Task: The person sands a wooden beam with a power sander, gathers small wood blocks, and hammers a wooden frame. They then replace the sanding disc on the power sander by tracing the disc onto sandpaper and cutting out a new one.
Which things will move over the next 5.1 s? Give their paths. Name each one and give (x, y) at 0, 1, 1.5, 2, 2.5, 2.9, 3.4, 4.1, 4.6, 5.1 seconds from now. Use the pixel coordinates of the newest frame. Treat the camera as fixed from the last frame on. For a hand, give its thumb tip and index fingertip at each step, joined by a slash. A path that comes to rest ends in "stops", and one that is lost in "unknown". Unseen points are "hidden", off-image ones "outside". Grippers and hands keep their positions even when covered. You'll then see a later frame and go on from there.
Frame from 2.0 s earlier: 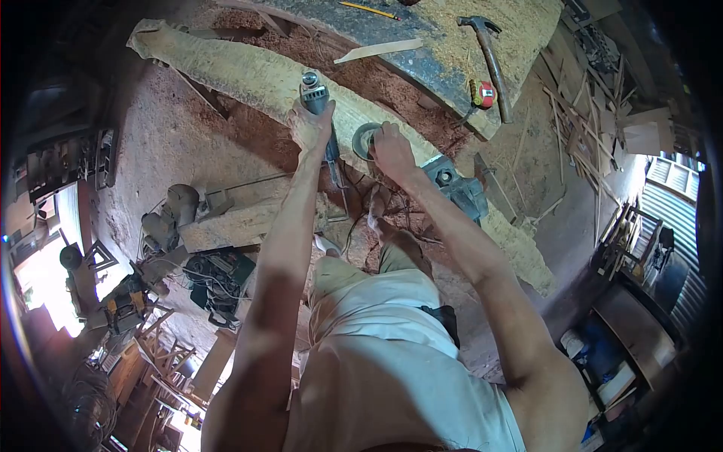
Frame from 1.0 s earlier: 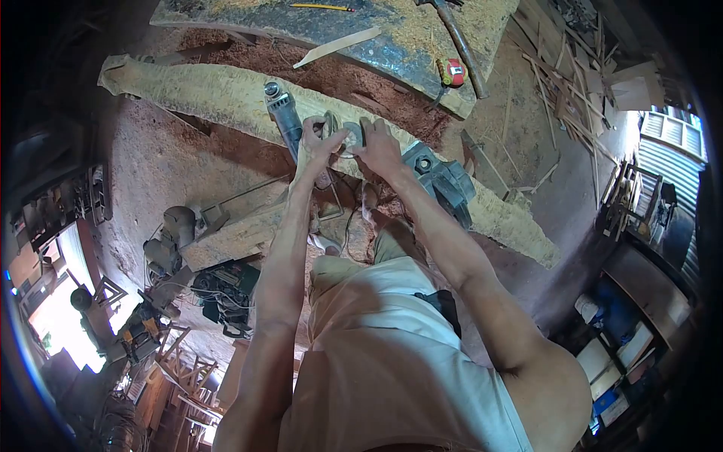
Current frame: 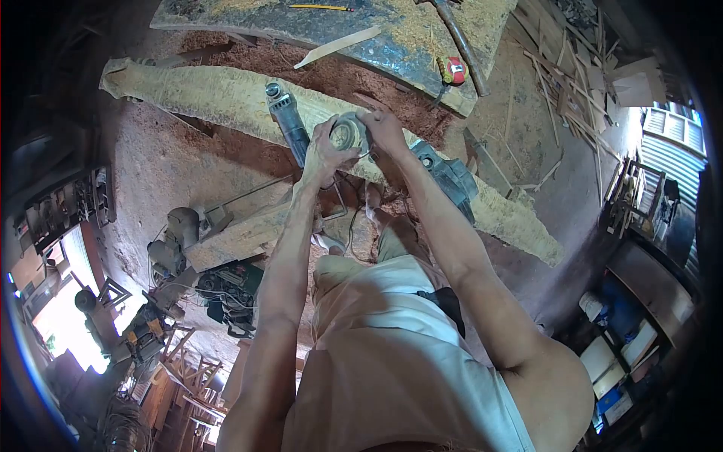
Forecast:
dark grinder disc with green center: (358, 131) (388, 105) (355, 191) (323, 368) (355, 408) (353, 399) (355, 396) (289, 416) (257, 416) (230, 400)
left hand: (357, 150)/(334, 116) (365, 143)/(336, 114) (350, 200)/(346, 185) (312, 371)/(315, 357) (352, 410)/(352, 405) (352, 402)/(352, 398) (349, 397)/(353, 393) (287, 417)/(290, 414) (255, 419)/(257, 415) (228, 401)/(228, 398)
right hand: (362, 118)/(365, 127) (391, 111)/(402, 108) (359, 183)/(362, 177) (328, 367)/(316, 368) (321, 388)/(317, 384) (306, 376)/(303, 370) (260, 393)/(258, 389) (234, 404)/(232, 398) (208, 397)/(207, 393) (183, 393)/(182, 389)

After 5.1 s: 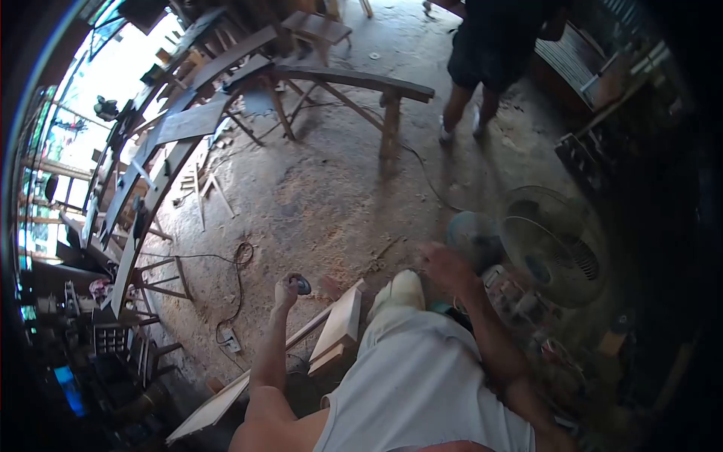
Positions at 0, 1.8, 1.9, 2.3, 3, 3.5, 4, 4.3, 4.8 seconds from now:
dark grinder disc with green center: (297, 285) (378, 73) (380, 67) (357, 65) (295, 45) (275, 34) (247, 42) (239, 41) (249, 54)
left hand: (295, 278)/(299, 276) (381, 71)/(378, 69) (381, 64)/(376, 66) (352, 64)/(347, 63) (293, 44)/(294, 45) (275, 32)/(275, 34) (249, 40)/(248, 41) (238, 41)/(231, 48) (247, 52)/(246, 62)
right hand: (422, 261)/(424, 253) (522, 107)/(523, 112) (522, 120)/(526, 121) (468, 63)/(471, 66) (345, 5)/(349, 6) (263, 29)/(270, 35) (258, 30)/(266, 31) (261, 19)/(265, 20) (259, 21)/(262, 22)

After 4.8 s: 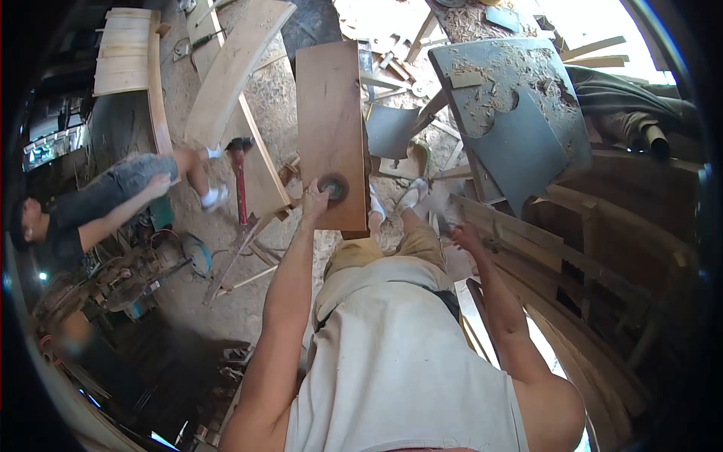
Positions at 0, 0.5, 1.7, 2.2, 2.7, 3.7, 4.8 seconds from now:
dark grinder disc with green center: (332, 188) (331, 191) hidden hidden (554, 132) (327, 156) (339, 149)
left hand: (331, 186)/(316, 177) (332, 188)/(330, 178) (363, 139)/(377, 153) unknown

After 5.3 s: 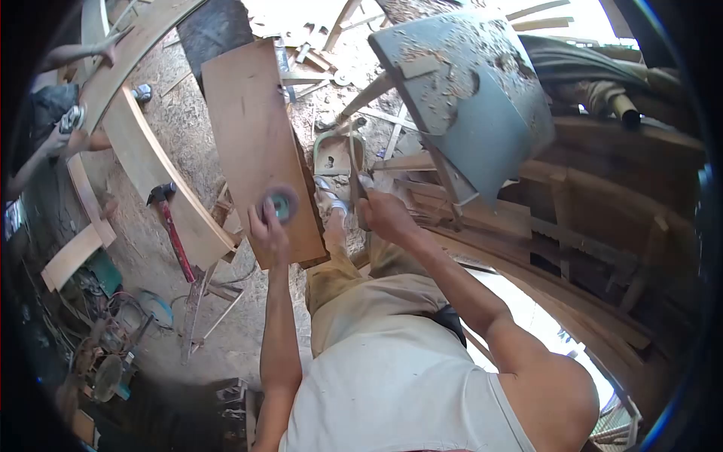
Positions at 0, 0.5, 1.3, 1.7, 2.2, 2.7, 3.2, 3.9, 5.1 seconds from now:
dark grinder disc with green center: (279, 206) (352, 245) (342, 241) (343, 238) (349, 241) (370, 255) (408, 284) (220, 286) (540, 166)
large sandpaper sheet with printed back: (356, 181) (363, 200) (335, 204) (334, 203) (358, 215) (401, 246) (446, 313) (553, 196) (486, 103)
yellow pencil: hidden (301, 104) (288, 108) (290, 106) (298, 131) (332, 175) (513, 420) (664, 258) (568, 218)
left hand: (270, 200)/(272, 199) (348, 250)/(351, 249) (336, 244)/(337, 247) (331, 237)/(333, 239) (341, 247)/(343, 245) (362, 257)/(367, 251) (403, 305)/(411, 293) (217, 311)/(222, 264) (427, 133)/(409, 123)
right hand: (366, 204)/(369, 201) (390, 225)/(393, 234) (282, 121)/(283, 117) (288, 115)/(290, 115) (302, 147)/(303, 147) (366, 210)/(366, 206) (468, 385)/(462, 305) (638, 245)/(634, 201) (552, 183)/(552, 178)

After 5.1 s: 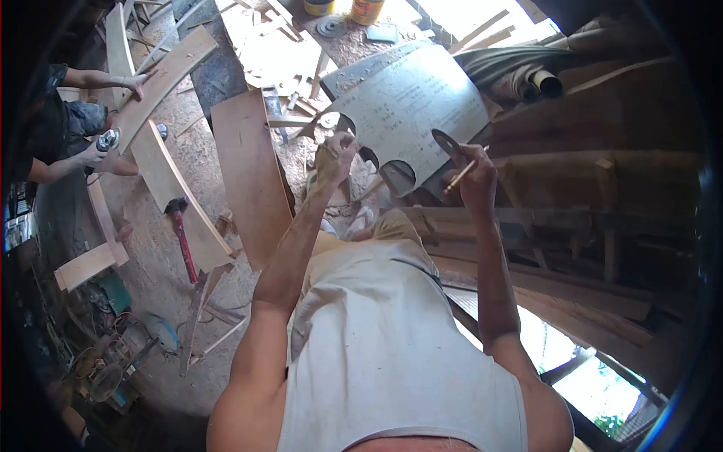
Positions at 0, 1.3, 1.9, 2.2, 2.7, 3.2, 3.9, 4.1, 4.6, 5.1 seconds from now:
dark grinder disc with green center: (450, 146) (368, 89) (389, 134) (379, 121) (378, 121) (382, 127) (385, 128) (383, 128) (382, 127) (382, 135)
large sandpaper sheet with printed back: (409, 113) (405, 92) (421, 117) (420, 111) stops
blue-gray sandpaper scrap: hidden (431, 160) outside (392, 48) stops
yellow pencil: (465, 171) (463, 193) (423, 120) (402, 89) (400, 118) (408, 129) (409, 133) (412, 133) (390, 91) (371, 100)
left hand: (360, 141)/(349, 138) (364, 85)/(356, 89) (385, 134)/(372, 134) (364, 115)/(348, 107) (385, 150)/(365, 135) (380, 152)/(365, 138) (384, 146)/(370, 126) (398, 148)/(388, 126) (409, 144)/(390, 125) (410, 148)/(389, 128)
right hand: (455, 152)/(457, 150) (464, 188)/(457, 181) (501, 34)/(497, 24) (402, 77)/(397, 65) (391, 124)/(386, 105) (397, 133)/(394, 115) (400, 138)/(395, 119) (402, 130)/(397, 113) (379, 102)/(382, 111) (366, 110)/(373, 116)

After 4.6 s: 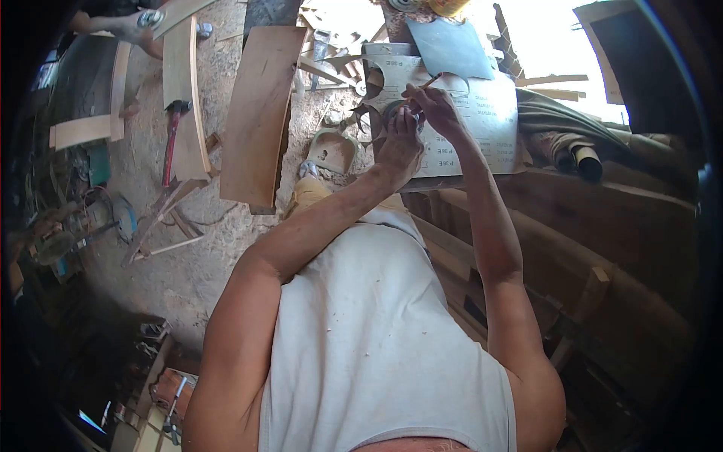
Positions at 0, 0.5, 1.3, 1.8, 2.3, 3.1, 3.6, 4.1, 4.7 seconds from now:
yellow pencil: (426, 86) (402, 86) (426, 95) (440, 133) (443, 145) (425, 147) (433, 146) (440, 138) (448, 128)
left hand: (419, 147)/(410, 119) (418, 151)/(407, 122) (420, 145)/(409, 112) (409, 129)/(405, 121) stops
right hand: (409, 92)/(408, 102) (390, 93)/(397, 102) (420, 96)/(419, 98) (434, 132)/(434, 136) (435, 142)/(429, 143) (418, 145)/(415, 146) (427, 145)/(423, 141) (437, 137)/(436, 137) (443, 124)/(438, 124)

